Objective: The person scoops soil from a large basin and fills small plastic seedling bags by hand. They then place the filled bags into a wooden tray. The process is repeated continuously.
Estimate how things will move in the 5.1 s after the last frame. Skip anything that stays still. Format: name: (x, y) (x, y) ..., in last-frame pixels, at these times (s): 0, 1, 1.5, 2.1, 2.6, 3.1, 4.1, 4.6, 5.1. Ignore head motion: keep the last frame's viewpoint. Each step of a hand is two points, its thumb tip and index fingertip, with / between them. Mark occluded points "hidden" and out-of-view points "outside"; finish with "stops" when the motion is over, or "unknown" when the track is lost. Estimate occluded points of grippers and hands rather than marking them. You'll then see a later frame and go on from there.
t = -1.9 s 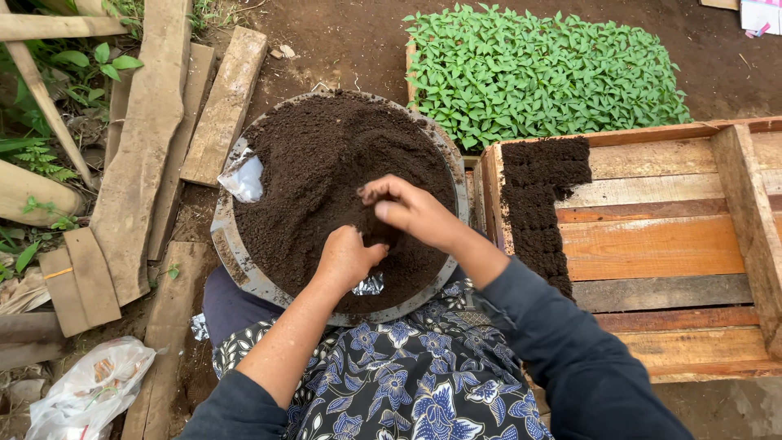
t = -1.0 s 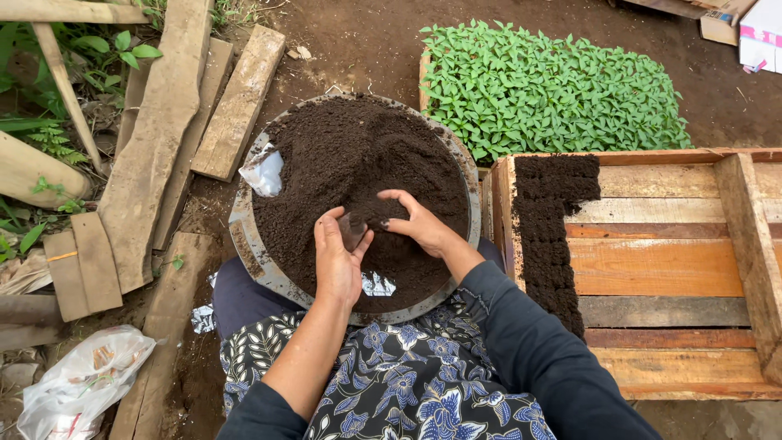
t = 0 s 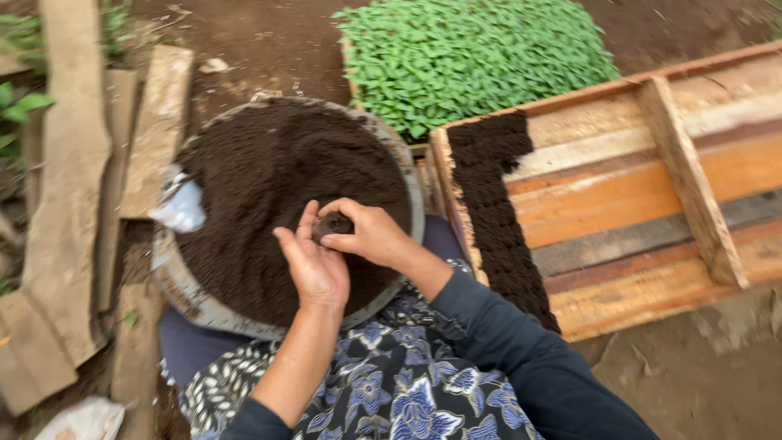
small clear plastic seedling bag: (334, 229) (509, 170) hidden hidden hidden hidden hidden hidden hidden
small clear plastic seedling bag: (329, 288) (333, 276) (319, 255) (322, 280) (303, 266) (271, 254) (308, 252) (313, 269) (313, 269)
left hand: (275, 231)/(314, 200) (314, 279)/(304, 274) (313, 269)/(308, 257) (323, 259)/(316, 263) (286, 246)/(299, 262) (259, 267)/(266, 261) (328, 256)/(322, 237) (316, 263)/(313, 241) (293, 259)/(297, 252)
right hand: (321, 242)/(319, 209) (503, 170)/(510, 160) (396, 206)/(393, 183) (322, 255)/(323, 267) (315, 268)/(320, 259) (314, 179)/(299, 175) (341, 259)/(321, 249) (339, 185)/(344, 175) (325, 229)/(321, 219)

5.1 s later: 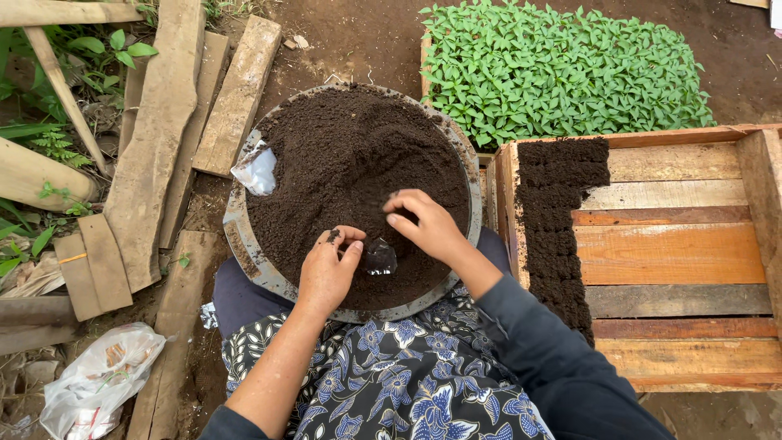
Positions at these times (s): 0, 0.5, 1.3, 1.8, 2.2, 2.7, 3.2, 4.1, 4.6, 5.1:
small clear plastic seedling bag: (380, 257) (379, 256) (382, 251) (359, 252) (369, 253) (378, 244) (366, 242) (335, 238) (377, 227) (588, 194)
left hand: (357, 244)/(361, 238) (361, 243)/(377, 257) (371, 258)/(384, 250) (352, 256)/(351, 252) (371, 259)/(372, 245) (399, 250)/(380, 242) (338, 236)/(349, 219) (288, 232)/(329, 220) (325, 220)/(366, 199) (403, 235)/(411, 223)
right hand: (391, 221)/(388, 211) (391, 252)/(390, 248) (397, 243)/(395, 242) (424, 206)/(429, 190) (385, 155)/(357, 163) (378, 239)/(372, 228) (364, 255)/(370, 234) (352, 235)/(342, 220) (379, 243)/(376, 206) (574, 201)/(581, 189)

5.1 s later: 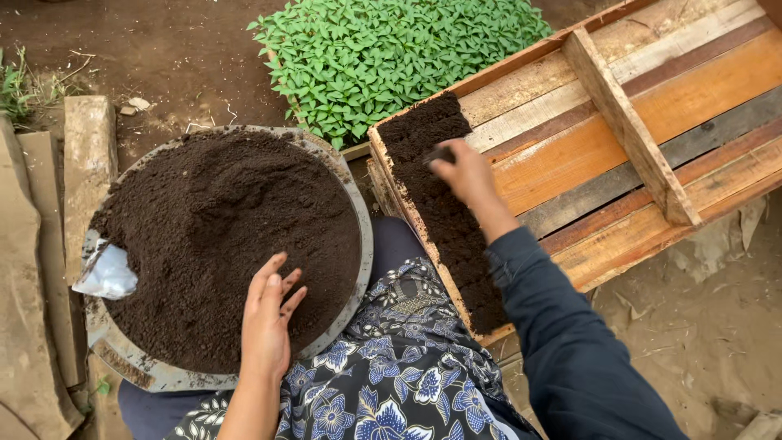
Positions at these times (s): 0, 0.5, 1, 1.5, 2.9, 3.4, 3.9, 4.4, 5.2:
small clear plastic seedling bag: (440, 156) (458, 164) hidden hidden hidden hidden hidden hidden hidden
small clear plastic seedling bag: hidden hidden hidden hidden (253, 329) (239, 319) (222, 312) (250, 304) (237, 298)
left hand: (273, 276)/(283, 258) (229, 310)/(233, 295) (215, 332)/(220, 316) (99, 305)/(59, 300) (251, 315)/(222, 316) (211, 309)/(230, 320) (201, 321)/(211, 307) (261, 304)/(250, 296) (215, 309)/(224, 285)
right hand: (434, 167)/(437, 151) (460, 151)/(458, 141) (407, 171)/(412, 141) (228, 435)/(191, 417) (253, 313)/(262, 316) (249, 315)/(253, 302) (256, 211)/(257, 200) (209, 219)/(194, 234) (246, 311)/(245, 297)

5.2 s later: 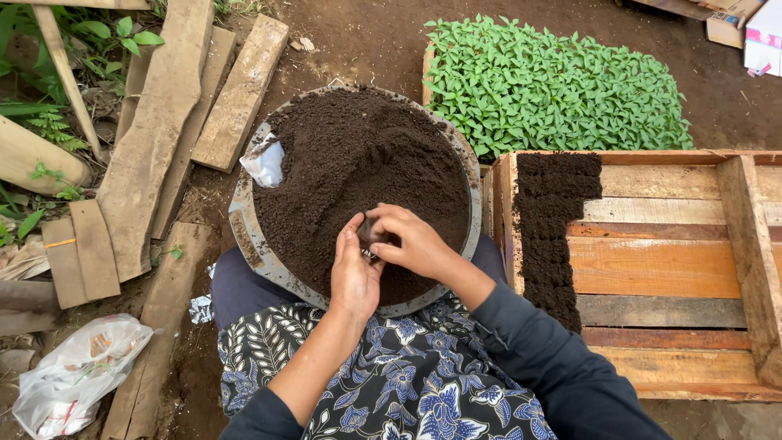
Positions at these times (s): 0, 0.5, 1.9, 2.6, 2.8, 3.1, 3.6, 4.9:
small clear plastic seedling bag: (369, 236) (342, 239) (342, 243) (333, 243) (331, 240) (341, 234) (396, 221) (578, 226)
left hand: (349, 235)/(359, 220) (314, 231)/(334, 222) (298, 229)/(335, 224) (303, 232)/(325, 229) (286, 228)/(312, 224) (294, 229)/(329, 219) (344, 211)/(383, 191) (396, 238)/(403, 233)
right hand: (374, 250)/(378, 238) (360, 220)/(362, 191) (355, 236)/(342, 213) (367, 240)/(375, 190) (351, 224)/(351, 195) (356, 225)/(348, 216) (389, 235)/(393, 202) (590, 210)/(600, 201)

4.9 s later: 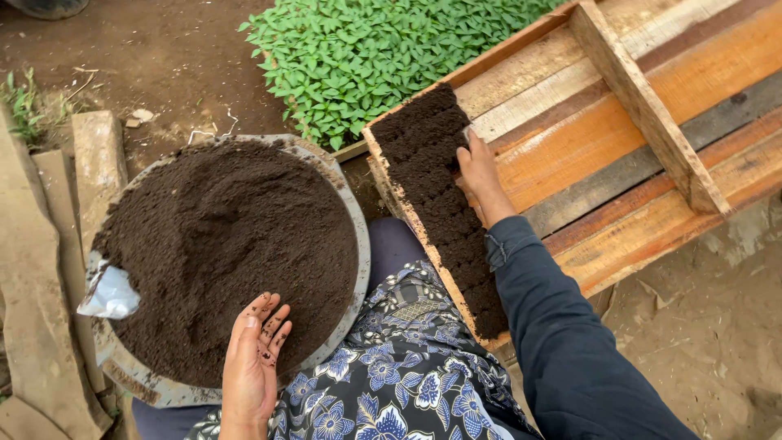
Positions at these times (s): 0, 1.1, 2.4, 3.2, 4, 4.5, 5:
small clear plastic seedling bag: hidden hidden (197, 341) (230, 326) (241, 320) (204, 335) (206, 328)
left hand: (249, 316)/(267, 296) (95, 296)/(83, 308) (175, 369)/(188, 355) (227, 338)/(226, 318) (209, 320)/(189, 301) (160, 344)/(180, 324) (151, 351)/(187, 320)
right hand: (462, 146)/(470, 129) (236, 331)/(214, 306) (210, 330)/(219, 323) (231, 222)/(212, 234) (251, 319)/(248, 303) (252, 300)/(236, 248) (195, 332)/(175, 320)

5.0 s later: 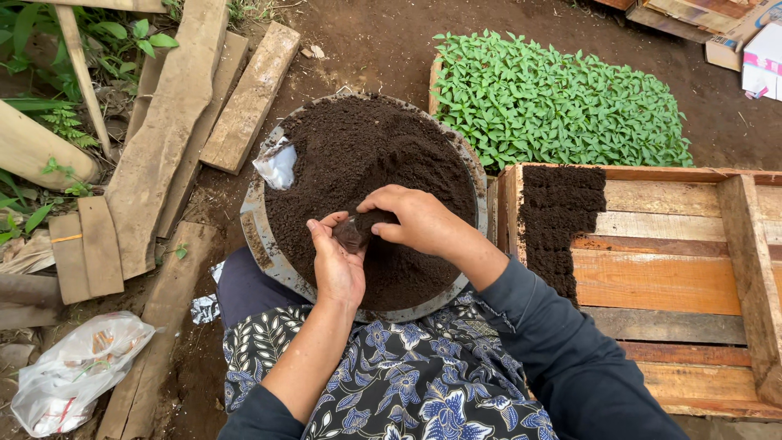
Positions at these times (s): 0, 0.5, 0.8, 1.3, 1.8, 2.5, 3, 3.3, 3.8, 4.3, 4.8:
small clear plastic seedling bag: (351, 233) (384, 227) (457, 219) (615, 222) (599, 219) hidden hidden hidden hidden hidden hidden
small clear plastic seedling bag: hidden hidden hidden hidden hidden hidden hidden (281, 148) (374, 250) (401, 242) (394, 244)
left hand: (306, 224)/(340, 218) (334, 216)/(373, 198) (379, 214)/(399, 204) (395, 229)/(408, 225) (381, 240)/(391, 236) (366, 263)/(367, 244) (287, 166)/(270, 150) (282, 155)/(276, 154) (373, 240)/(373, 240) (421, 264)/(407, 240) (387, 253)/(380, 237)
right hand: (371, 229)/(360, 210) (382, 238)/(380, 204) (454, 225)/(459, 200) (613, 221)/(621, 220) (603, 218)/(598, 215) (515, 216)/(524, 191) (332, 325)/(302, 295) (333, 275)/(319, 236) (381, 239)/(373, 241) (403, 237)/(401, 242) (407, 232)/(406, 235)

